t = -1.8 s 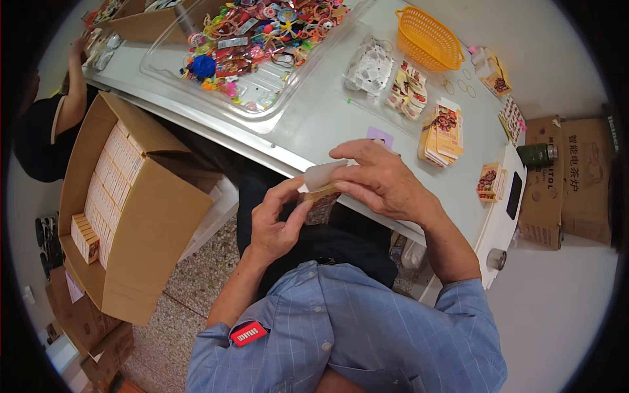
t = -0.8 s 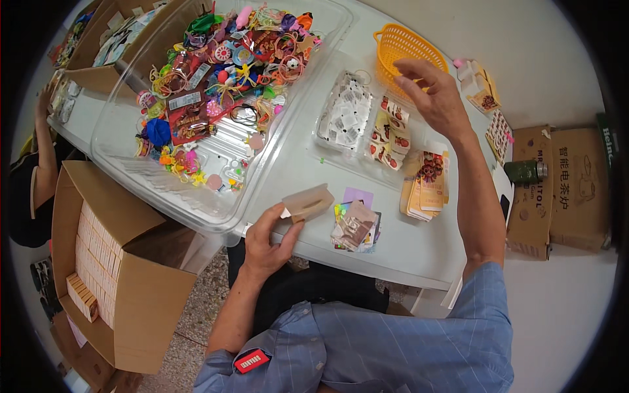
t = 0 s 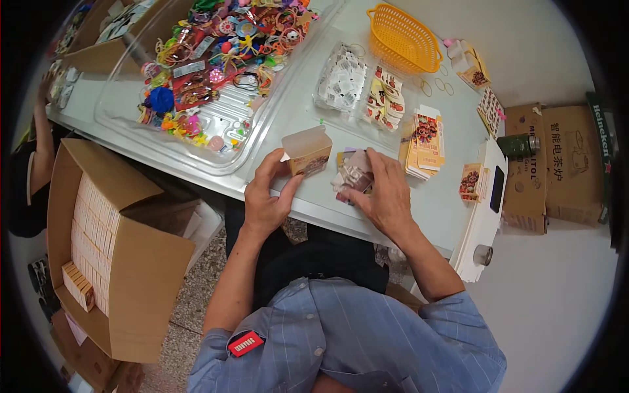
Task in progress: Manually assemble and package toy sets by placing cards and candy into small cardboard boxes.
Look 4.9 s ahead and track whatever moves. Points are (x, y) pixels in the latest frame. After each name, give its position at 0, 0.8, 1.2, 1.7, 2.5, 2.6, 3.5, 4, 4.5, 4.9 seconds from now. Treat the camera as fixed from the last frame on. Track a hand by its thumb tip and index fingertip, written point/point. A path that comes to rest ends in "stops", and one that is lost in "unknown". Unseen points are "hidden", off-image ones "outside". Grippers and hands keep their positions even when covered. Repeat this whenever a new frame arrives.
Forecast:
pinkish-brown picture card: (354, 174) (373, 139) (321, 146) hidden hidden hidden hidden hidden hidden hidden
tiny clear packet: hidden hidden hidden hidden (349, 87) (348, 88) (321, 135) hidden hidden hidden
red candy packet: (193, 86) (193, 86) (193, 86) (193, 86) (193, 86) (193, 86) (193, 86) (193, 86) (193, 86) (202, 104)
left hand: (299, 180)/(279, 150) (296, 175)/(285, 140) (298, 176)/(289, 142) (298, 178)/(285, 142) (298, 177)/(285, 140) (297, 176)/(283, 140) (298, 176)/(285, 138) (301, 174)/(288, 138) (304, 178)/(293, 142) (307, 177)/(296, 144)
right hand: (348, 192)/(372, 147) (391, 145)/(388, 134) (339, 142)/(336, 134) (393, 93)/(392, 75) (352, 89)/(354, 80) (352, 89)/(355, 80) (333, 135)/(328, 121) (364, 81)/(361, 65) (216, 88)/(207, 62) (211, 87)/(203, 66)

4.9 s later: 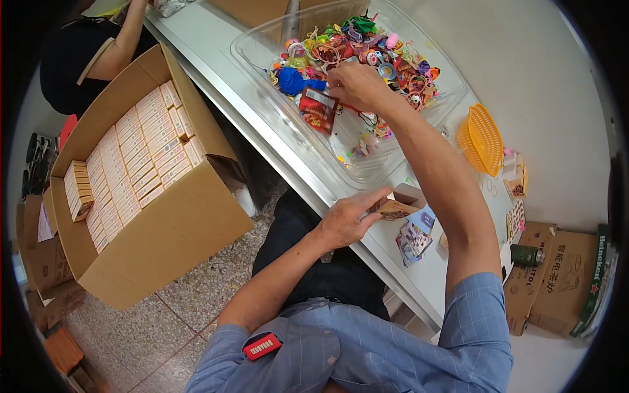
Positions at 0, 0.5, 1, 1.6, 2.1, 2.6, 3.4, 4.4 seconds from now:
red candy packet: (317, 109) (318, 115) (422, 185) (396, 205) (397, 208) (391, 208) (405, 198) (403, 210)
right hand: (331, 99)/(332, 77) (317, 111)/(320, 101) (435, 192)/(437, 179) (411, 202)/(407, 192) (413, 209)/(410, 199) (411, 222)/(407, 212) (416, 210)/(415, 196) (387, 235)/(392, 221)

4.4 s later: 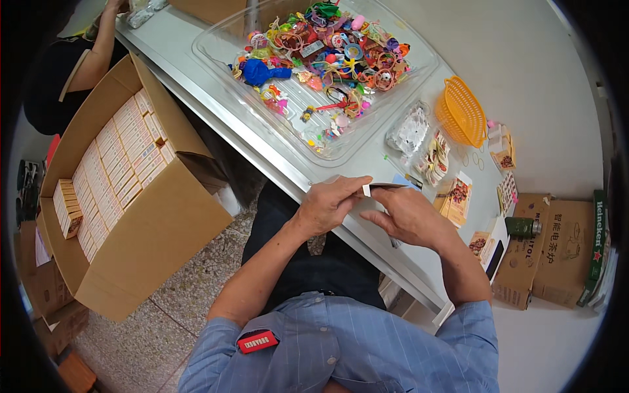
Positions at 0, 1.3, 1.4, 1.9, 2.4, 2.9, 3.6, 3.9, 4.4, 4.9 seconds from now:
small yellow printed box: (374, 195) (357, 216) (345, 240) (310, 281) (308, 286) (297, 279) stops
red candy packet: (381, 188) (366, 213) (351, 238) (306, 278) (306, 282) (297, 276) hidden hidden hidden hidden
left hand: (354, 199)/(368, 178) (342, 224)/(352, 206) (329, 245)/(340, 228) (294, 290)/(297, 275) (293, 283)/(300, 275) (283, 273)/(287, 270) (288, 280)/(290, 273) (288, 280)/(292, 271) (293, 281)/(297, 271) (295, 276)/(295, 271)
right hand: (367, 216)/(372, 201) (382, 223)/(379, 215) (370, 253)/(367, 244) (317, 279)/(314, 275) (312, 284)/(307, 280) (320, 265)/(305, 264) (309, 278)/(303, 273) (310, 278)/(307, 270) (310, 276)/(307, 268) (313, 273)/(308, 271)

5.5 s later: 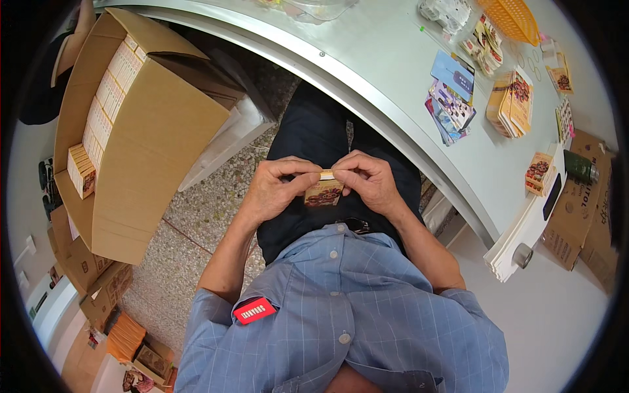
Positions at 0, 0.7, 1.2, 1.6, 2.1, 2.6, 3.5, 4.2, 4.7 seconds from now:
small yellow printed box: (323, 189) (324, 191) (326, 189) (343, 179) (537, 167) stops
small yellow printed box: (519, 99) (519, 99) (519, 99) (519, 99) (519, 99) (521, 102) (536, 127) (335, 153) (327, 182)
left hand: (314, 178)/(318, 176) (319, 188)/(319, 176) (321, 190)/(323, 179) (322, 173)/(318, 141) (347, 159)/(347, 140) (349, 155)/(349, 139) (365, 180)/(361, 105) (332, 151)/(299, 116) (314, 180)/(314, 167)
right hand: (338, 174)/(332, 173) (338, 187)/(340, 179) (335, 188)/(333, 176) (375, 205)/(388, 183) (542, 164)/(546, 172) (526, 109)/(527, 121) (535, 140)/(526, 148) (348, 167)/(338, 166) (339, 176)/(338, 164)

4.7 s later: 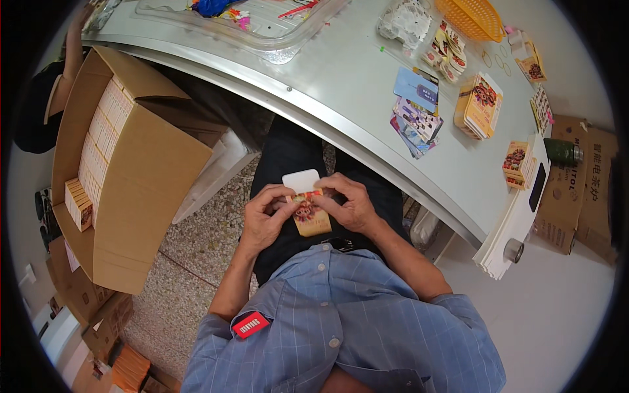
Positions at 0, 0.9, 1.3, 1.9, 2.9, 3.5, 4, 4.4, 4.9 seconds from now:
small yellow printed box: (308, 206) (313, 217) (313, 220) (318, 189) (296, 181) (307, 193) (334, 206) (328, 202) (330, 189)
blue picture card: (416, 88) (416, 88) (416, 88) (416, 88) (416, 88) (434, 84) (347, 162) (333, 180) (329, 173)
left hand: (296, 205)/(295, 193) (302, 206)/(302, 197) (299, 213)/(303, 204) (314, 232)/(308, 210) (288, 190)/(270, 168) (292, 194)/(274, 174) (321, 204)/(303, 179) (317, 201)/(299, 178) (319, 203)/(297, 169)
right hand: (318, 199)/(317, 188) (323, 204)/(319, 197) (325, 211)/(319, 203) (334, 203)/(333, 163) (378, 138)/(404, 103) (446, 91)/(447, 82) (389, 154)/(386, 143) (358, 170)/(355, 160) (462, 58)/(463, 49)

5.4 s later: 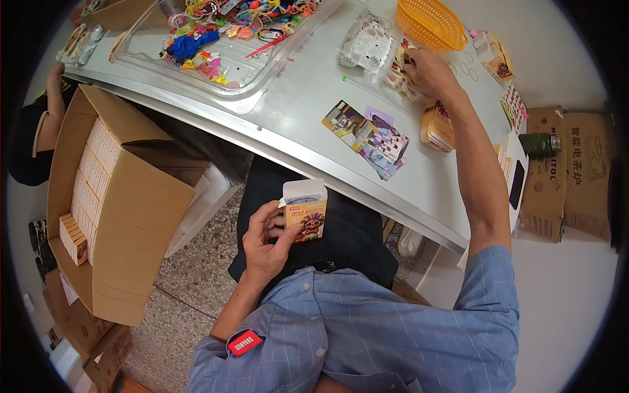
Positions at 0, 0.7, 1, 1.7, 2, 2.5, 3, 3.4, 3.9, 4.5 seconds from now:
small yellow printed box: (306, 214) (307, 214) (308, 213) (310, 210) (311, 208) (315, 214) (312, 191) (302, 178) (306, 167) (323, 160)
blue picture card: (305, 199) (306, 199) (307, 198) (308, 195) (308, 194) (310, 188) (311, 182) (301, 167) (304, 154) (320, 146)
small yellow-backed sticker: hidden (405, 60) (409, 59) (428, 55) (416, 78) (324, 205) hidden hidden hidden hidden
tiny clear packet: hidden hidden hidden hidden hidden hidden hidden (382, 58) (394, 35) (338, 128)
right hand: (411, 70)/(412, 63) (401, 57)/(410, 58) (417, 56)/(414, 46) (429, 60)/(431, 61) (417, 86)/(415, 87) (339, 207)/(337, 197) (390, 49)/(390, 34) (385, 61)/(388, 55) (398, 37)/(403, 43) (357, 124)/(358, 120)

